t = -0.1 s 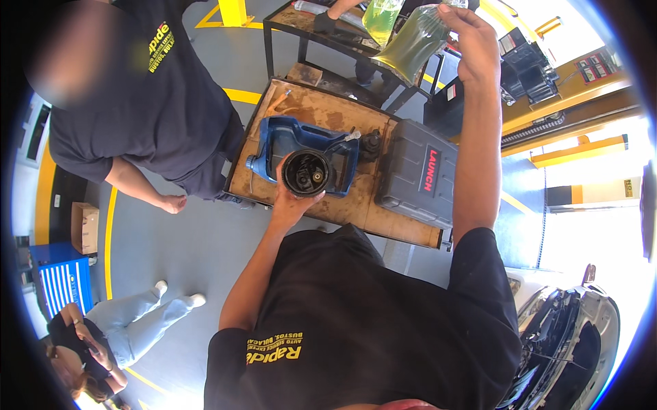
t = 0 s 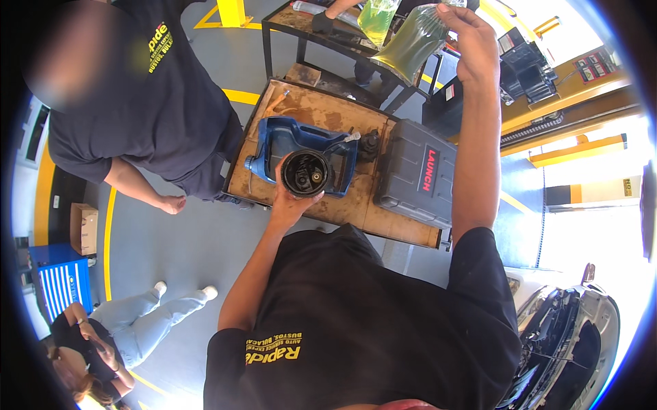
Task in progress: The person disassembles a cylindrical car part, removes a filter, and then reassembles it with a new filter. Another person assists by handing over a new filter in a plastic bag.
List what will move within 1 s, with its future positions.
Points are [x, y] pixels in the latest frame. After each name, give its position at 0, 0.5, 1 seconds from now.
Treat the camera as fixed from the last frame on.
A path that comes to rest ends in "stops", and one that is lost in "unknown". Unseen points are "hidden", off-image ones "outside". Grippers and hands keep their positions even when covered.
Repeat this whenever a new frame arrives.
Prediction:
clear plastic bag of murky yellowish liquid: [414, 43] [407, 44] [408, 55]

